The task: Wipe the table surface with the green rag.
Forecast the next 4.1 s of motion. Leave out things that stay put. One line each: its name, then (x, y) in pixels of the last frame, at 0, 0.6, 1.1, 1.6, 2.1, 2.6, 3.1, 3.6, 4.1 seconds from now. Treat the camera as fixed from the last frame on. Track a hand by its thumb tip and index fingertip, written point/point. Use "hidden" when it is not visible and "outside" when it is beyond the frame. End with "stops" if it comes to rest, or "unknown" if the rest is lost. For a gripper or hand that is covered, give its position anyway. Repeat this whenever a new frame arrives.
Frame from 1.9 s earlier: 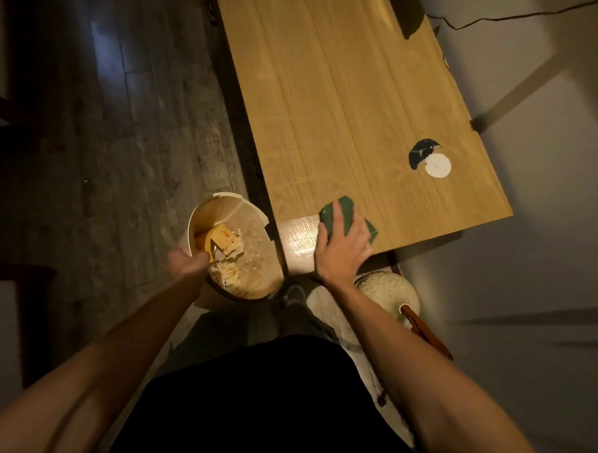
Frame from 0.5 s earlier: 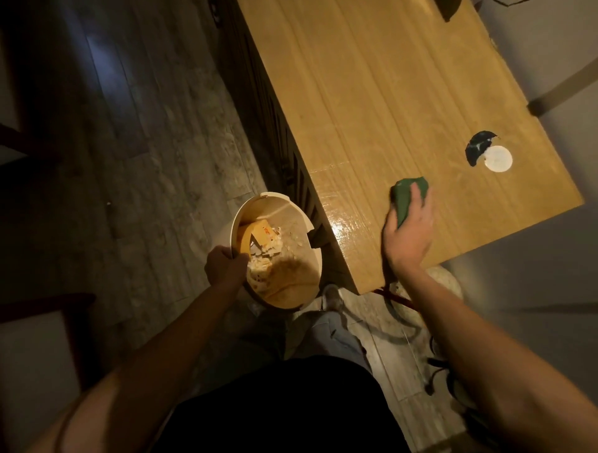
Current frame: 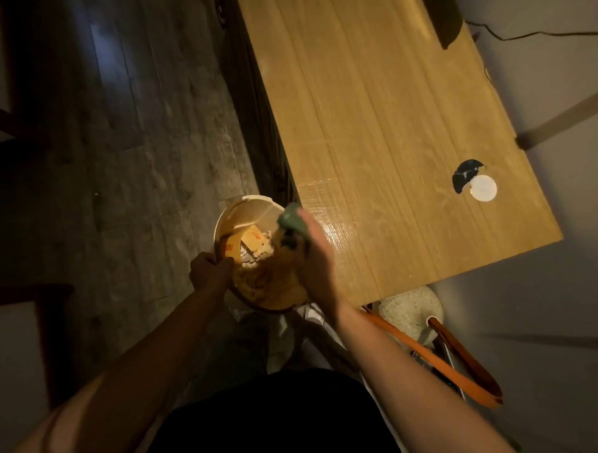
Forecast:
green rag: (292, 226) (261, 206) (401, 139) (217, 201) (220, 205) (201, 154) (197, 109) (214, 119) (227, 140)
beige trash bin: (262, 254) (257, 235) (248, 223) (232, 208) (207, 221) (196, 185) (193, 148) (223, 150) (236, 161)
left hand: (232, 257)/(222, 262) (228, 240)/(220, 244) (214, 226)/(206, 230) (191, 213)/(182, 217) (144, 226)/(139, 225) (149, 163)/(141, 171) (147, 122)/(145, 131) (179, 123)/(178, 129) (202, 147)/(199, 145)
right hand: (298, 233)/(295, 212) (277, 218)/(264, 193) (401, 149)/(418, 127) (222, 209)/(217, 192) (222, 198)/(223, 189) (202, 148)/(206, 143) (196, 102)/(202, 103) (214, 114)/(221, 117) (228, 135)/(236, 139)

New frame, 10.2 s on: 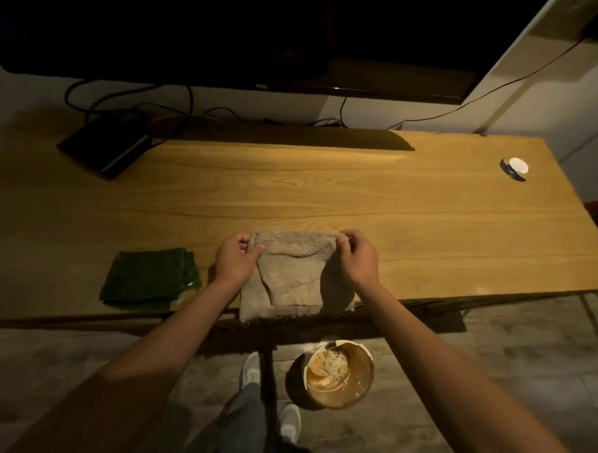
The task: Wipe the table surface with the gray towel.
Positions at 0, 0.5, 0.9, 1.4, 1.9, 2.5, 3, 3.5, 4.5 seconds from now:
gray towel: (297, 275) (297, 273) (297, 273) (297, 235) (295, 171) (299, 162) (337, 220) (368, 270) (349, 157)
left hand: (263, 244)/(257, 245) (287, 268)/(280, 244) (288, 263)/(283, 237) (287, 216)/(282, 195) (286, 153)/(280, 138) (292, 144)/(285, 138) (333, 205)/(329, 185) (366, 254)/(361, 231) (341, 144)/(329, 146)
right hand: (342, 235)/(341, 232) (296, 268)/(296, 245) (295, 265)/(295, 241) (293, 217)/(293, 197) (292, 153)/(290, 139) (301, 146)/(299, 137) (339, 208)/(337, 189) (372, 258)/(370, 235) (354, 143)/(351, 146)

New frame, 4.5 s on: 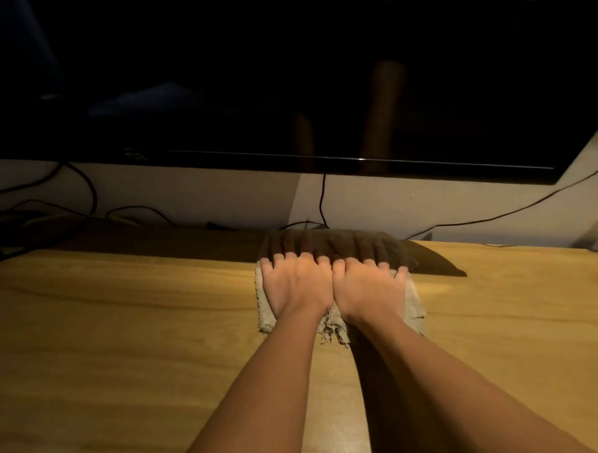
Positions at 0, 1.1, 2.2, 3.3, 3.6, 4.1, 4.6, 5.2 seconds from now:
gray towel: (338, 284) outside (441, 353) (485, 372) outside outside (593, 452) (495, 294)
left hand: (320, 261)/(303, 265) outside (439, 322)/(411, 283) (488, 354)/(448, 306) outside outside (583, 417)/(533, 353) (489, 273)/(461, 245)
right hand: (342, 261)/(341, 266) outside (453, 328)/(437, 294) (508, 365)/(481, 323) outside outside outside/(575, 369) (511, 275)/(491, 252)

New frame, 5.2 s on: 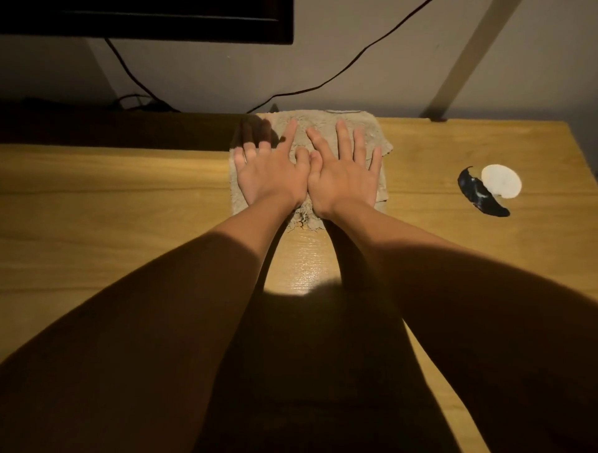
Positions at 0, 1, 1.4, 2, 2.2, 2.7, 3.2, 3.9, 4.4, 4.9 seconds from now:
gray towel: (309, 168) (393, 396) (399, 396) (388, 222) (386, 176) (388, 158) (457, 291) (541, 396) (517, 221) (519, 163)
left hand: (302, 148)/(289, 118) (394, 390)/(371, 331) (397, 379)/(377, 321) (386, 200)/(368, 165) (383, 154)/(368, 124) (388, 142)/(372, 113) (465, 280)/(441, 234) (549, 379)/(522, 321) (523, 205)/(505, 168) (529, 145)/(512, 117)
right hand: (318, 149)/(316, 125) (411, 400)/(406, 345) (420, 398)/(418, 344) (406, 210)/(403, 176) (402, 162)/(400, 133) (404, 151)/(402, 122) (483, 293)/(479, 250) (568, 397)/(567, 342) (542, 218)/(542, 184) (553, 154)/(545, 127)

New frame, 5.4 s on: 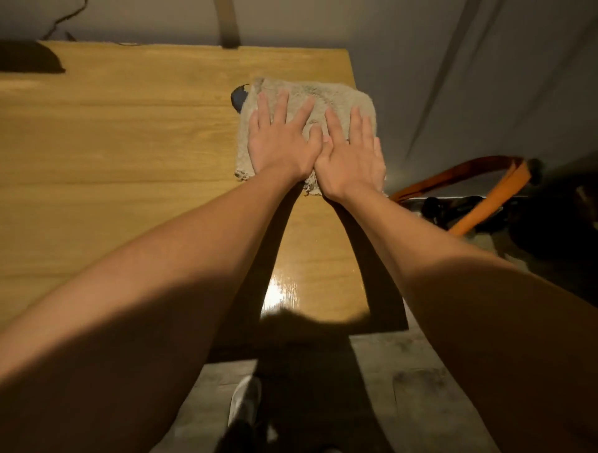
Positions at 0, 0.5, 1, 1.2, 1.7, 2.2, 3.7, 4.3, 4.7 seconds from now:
gray towel: (311, 135) (316, 286) (327, 316) (328, 306) (335, 380) hidden hidden hidden hidden
left hand: (317, 124)/(308, 97) (322, 278)/(309, 234) (307, 324)/(311, 294) (271, 300)/(272, 250) (258, 381)/(250, 374) unknown
right hand: (330, 134)/(335, 107) (338, 292)/(347, 248) (344, 350)/(350, 312) (382, 292)/(383, 237) (396, 380)/(406, 368) outside unknown

